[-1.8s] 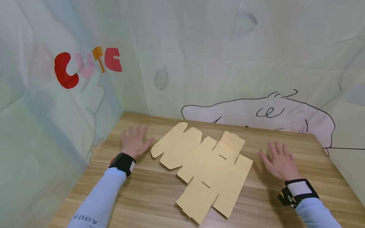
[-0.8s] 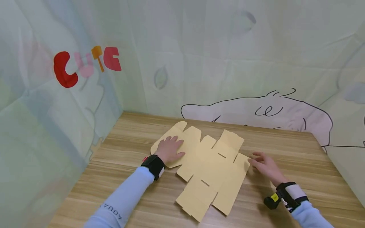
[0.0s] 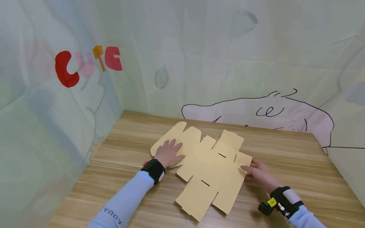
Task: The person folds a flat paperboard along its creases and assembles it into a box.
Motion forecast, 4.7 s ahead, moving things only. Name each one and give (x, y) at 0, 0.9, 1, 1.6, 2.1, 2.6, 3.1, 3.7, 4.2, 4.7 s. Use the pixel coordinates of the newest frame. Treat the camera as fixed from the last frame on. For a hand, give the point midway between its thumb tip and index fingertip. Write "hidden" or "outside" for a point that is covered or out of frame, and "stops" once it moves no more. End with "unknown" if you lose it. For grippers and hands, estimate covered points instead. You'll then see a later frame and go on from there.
left hand: (187, 149) (182, 152) (182, 151) (187, 154) (188, 155) (188, 155) (189, 155) (195, 148) (208, 135) (218, 135)
right hand: (245, 162) (239, 159) (238, 158) (237, 151) (233, 163) (234, 157) (233, 151) (230, 152) (229, 152) (228, 151)

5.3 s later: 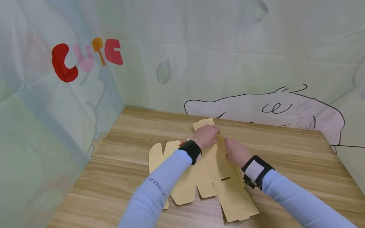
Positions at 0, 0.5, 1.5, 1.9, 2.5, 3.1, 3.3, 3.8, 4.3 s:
left hand: (222, 135) (224, 136) (224, 138) (224, 139) (223, 139) (223, 138) (223, 139) (212, 128) (195, 133)

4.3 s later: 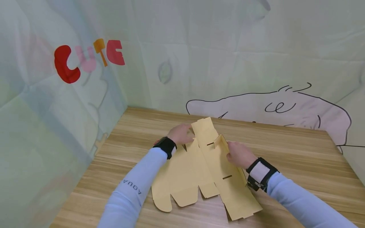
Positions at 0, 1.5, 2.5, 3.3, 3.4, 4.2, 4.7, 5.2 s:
left hand: (196, 133) (197, 144) (198, 145) (200, 145) (200, 145) (203, 144) (209, 143) (206, 140)
right hand: (233, 151) (233, 151) (234, 149) (233, 142) (233, 141) (227, 133) (225, 132) (223, 134)

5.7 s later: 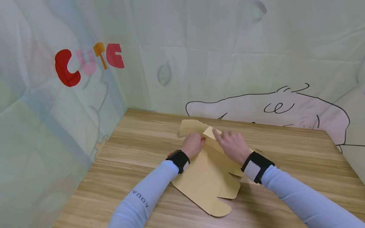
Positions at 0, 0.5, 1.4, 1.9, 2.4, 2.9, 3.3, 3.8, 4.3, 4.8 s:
left hand: (206, 142) (206, 142) (192, 123) (193, 124) (195, 128) (198, 127) (200, 130) (203, 135) (209, 141) (213, 138)

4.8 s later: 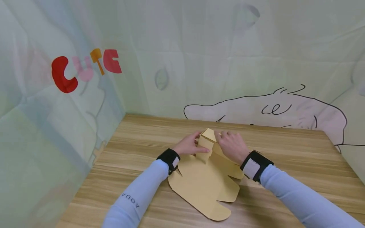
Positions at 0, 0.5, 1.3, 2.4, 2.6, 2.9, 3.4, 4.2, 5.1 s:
tan paperboard box blank: (209, 170) (210, 170) (213, 169) (214, 169) (214, 169) (215, 169) (215, 169) (214, 168) (209, 160)
left hand: (211, 140) (213, 140) (209, 140) (207, 140) (207, 140) (208, 140) (207, 139) (205, 138) (196, 134)
right hand: (221, 136) (220, 137) (220, 138) (220, 139) (220, 138) (220, 138) (220, 138) (219, 138) (233, 130)

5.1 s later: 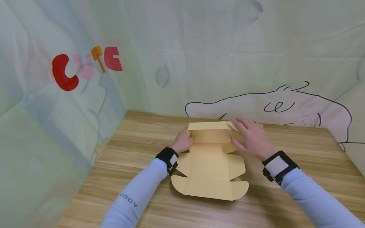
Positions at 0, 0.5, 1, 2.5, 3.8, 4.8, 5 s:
right hand: (235, 128) (233, 127) (229, 128) (231, 130) (230, 134) (236, 138) (236, 139)

